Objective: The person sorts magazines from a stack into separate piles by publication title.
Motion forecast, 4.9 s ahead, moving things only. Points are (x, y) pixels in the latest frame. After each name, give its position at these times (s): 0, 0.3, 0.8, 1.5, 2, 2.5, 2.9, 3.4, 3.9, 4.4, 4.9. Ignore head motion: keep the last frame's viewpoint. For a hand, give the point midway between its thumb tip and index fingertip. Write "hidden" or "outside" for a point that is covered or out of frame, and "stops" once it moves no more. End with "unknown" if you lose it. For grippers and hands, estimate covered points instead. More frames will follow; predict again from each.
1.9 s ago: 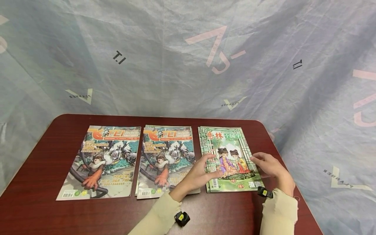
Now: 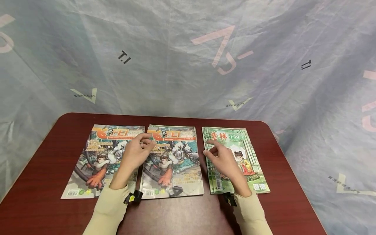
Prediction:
left hand: (154, 140) (149, 144) (148, 149) (149, 149) (151, 150) (152, 150) (150, 151) (150, 152) (151, 150) (149, 148) (147, 146)
right hand: (206, 147) (201, 152) (197, 158) (195, 161) (197, 162) (199, 162) (199, 163) (199, 160) (199, 159) (200, 155) (197, 155)

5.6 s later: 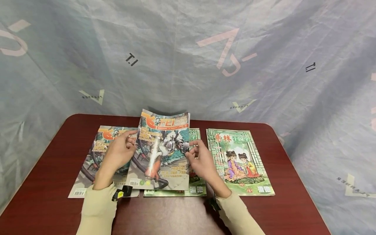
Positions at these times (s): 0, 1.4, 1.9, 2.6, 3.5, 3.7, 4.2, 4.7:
orange-titled FEI magazine: (162, 151) (120, 157) (116, 159) stops
left hand: (135, 139) (91, 146) (85, 150) (88, 152) (99, 143) (109, 141) (138, 140) (151, 145)
right hand: (187, 150) (145, 154) (142, 156) (141, 159) (150, 156) (156, 154) (176, 151) (192, 151)

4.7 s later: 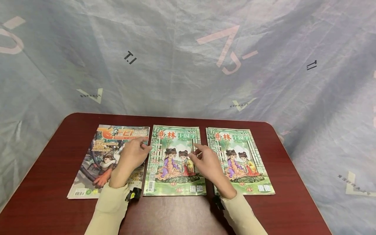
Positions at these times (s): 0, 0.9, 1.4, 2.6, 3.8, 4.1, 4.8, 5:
green magazine with two girls on the cover: (176, 159) (176, 158) (175, 158) (179, 160) (179, 160) (179, 160) (181, 156) (186, 154)
left hand: (150, 144) (152, 150) (153, 151) (156, 153) (155, 155) (155, 155) (158, 151) (162, 150)
right hand: (191, 150) (197, 150) (199, 150) (203, 151) (203, 150) (204, 150) (207, 146) (211, 144)

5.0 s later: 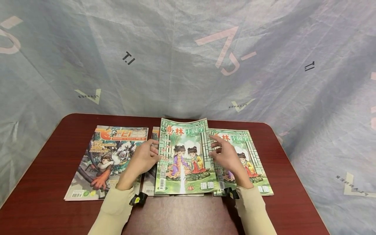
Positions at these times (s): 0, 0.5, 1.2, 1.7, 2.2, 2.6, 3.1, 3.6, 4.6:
green magazine with two girls on the cover: (185, 155) (195, 150) (203, 150) (207, 148) (221, 144) (228, 145) (238, 155) (239, 159) (237, 160)
left hand: (160, 151) (169, 146) (177, 147) (182, 145) (196, 140) (204, 142) (216, 149) (217, 153) (216, 156)
right hand: (210, 145) (220, 141) (228, 139) (232, 139) (246, 137) (251, 139) (260, 147) (261, 151) (258, 154)

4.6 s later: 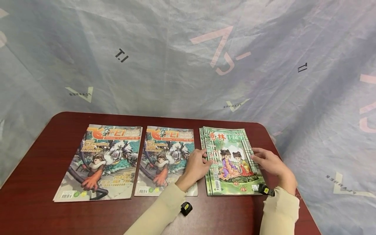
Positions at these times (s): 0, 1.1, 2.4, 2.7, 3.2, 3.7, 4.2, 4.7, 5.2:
left hand: (210, 155) (207, 153) (152, 144) (148, 142) (145, 148) (146, 149) (146, 151) stops
right hand: (252, 154) (245, 147) (201, 145) (198, 146) (194, 149) (195, 150) stops

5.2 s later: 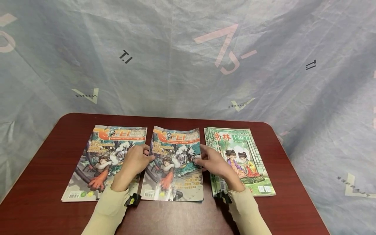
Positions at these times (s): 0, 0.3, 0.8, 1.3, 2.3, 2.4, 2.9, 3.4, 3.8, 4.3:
orange-titled FEI magazine: (175, 162) (175, 162) (175, 162) (174, 162) (173, 159) (172, 159) (158, 156) (142, 156) (129, 155) (117, 159)
left hand: (152, 153) (151, 154) (151, 154) (151, 154) (149, 149) (148, 149) (133, 145) (116, 144) (102, 144) (87, 150)
right hand: (198, 153) (197, 152) (197, 151) (198, 151) (199, 147) (197, 147) (184, 144) (169, 143) (156, 143) (144, 146)

